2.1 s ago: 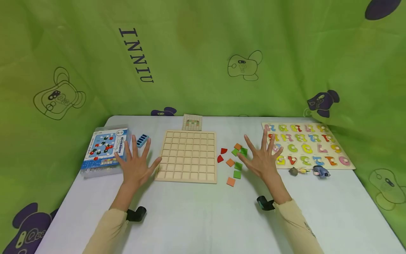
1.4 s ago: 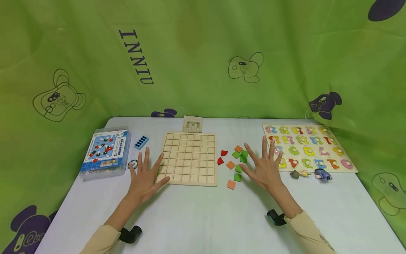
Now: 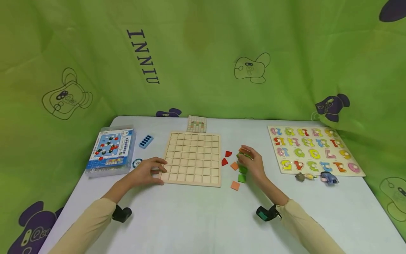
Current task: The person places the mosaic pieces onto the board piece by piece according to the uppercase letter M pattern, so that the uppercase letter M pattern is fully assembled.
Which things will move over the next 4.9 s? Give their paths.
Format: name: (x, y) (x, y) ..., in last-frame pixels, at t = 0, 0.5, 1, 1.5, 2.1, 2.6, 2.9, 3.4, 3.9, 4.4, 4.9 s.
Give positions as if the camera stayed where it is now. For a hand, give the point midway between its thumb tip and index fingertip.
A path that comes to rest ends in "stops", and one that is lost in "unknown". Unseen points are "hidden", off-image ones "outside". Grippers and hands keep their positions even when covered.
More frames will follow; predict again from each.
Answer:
red quarter-circle tile: (228, 153) (228, 153) (228, 153) (225, 151) (227, 148) (226, 147) (226, 146) (222, 143) (210, 142) (196, 144) (185, 145)
right hand: (240, 151) (230, 150) (228, 150) (228, 149) (229, 147) (226, 146) (227, 146) (224, 143) (212, 141) (197, 143) (186, 145)

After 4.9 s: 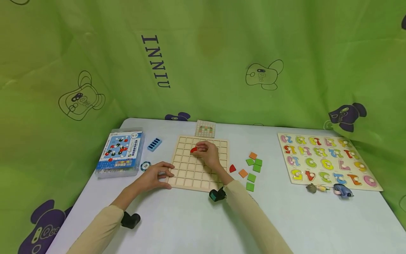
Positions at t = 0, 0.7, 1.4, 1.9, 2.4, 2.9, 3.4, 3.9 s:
right hand: (194, 150) (188, 151) (189, 151) (190, 152) (200, 150) (233, 153) (262, 159) (263, 161)

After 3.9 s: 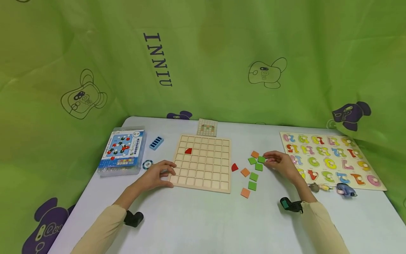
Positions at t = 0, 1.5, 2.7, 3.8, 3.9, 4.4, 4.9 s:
green square tile: (261, 159) (263, 157) (228, 149) (203, 150) (202, 150) (198, 151) (197, 152)
right hand: (265, 160) (269, 158) (231, 151) (205, 152) (203, 152) (200, 152) (200, 153)

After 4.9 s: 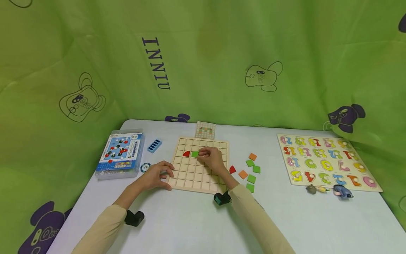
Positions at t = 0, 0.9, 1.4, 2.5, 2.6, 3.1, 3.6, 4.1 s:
right hand: (198, 155) (197, 155) (215, 150) (258, 157) (257, 157) (256, 156) (259, 155) (262, 153)

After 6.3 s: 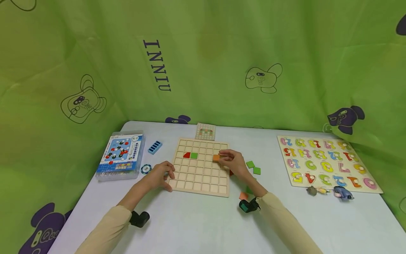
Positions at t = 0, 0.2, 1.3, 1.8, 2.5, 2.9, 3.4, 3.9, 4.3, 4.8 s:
orange square tile: (216, 158) (212, 158) (203, 156) stops
right hand: (219, 157) (215, 157) (205, 156) (205, 155) (216, 156) (247, 158) (261, 172) (263, 171) (263, 170) (255, 166)

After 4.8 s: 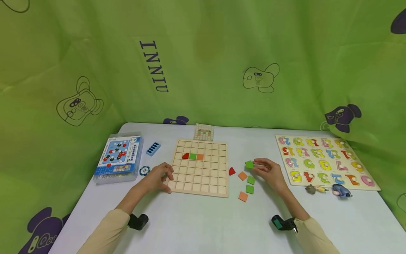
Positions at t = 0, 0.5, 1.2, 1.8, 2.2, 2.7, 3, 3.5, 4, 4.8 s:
green square tile: (250, 165) (239, 162) (223, 159) (216, 158) (212, 158) (209, 157) stops
right hand: (254, 166) (243, 163) (227, 159) (220, 158) (215, 157) (211, 157) (211, 156) (211, 156) (233, 166) (235, 166)

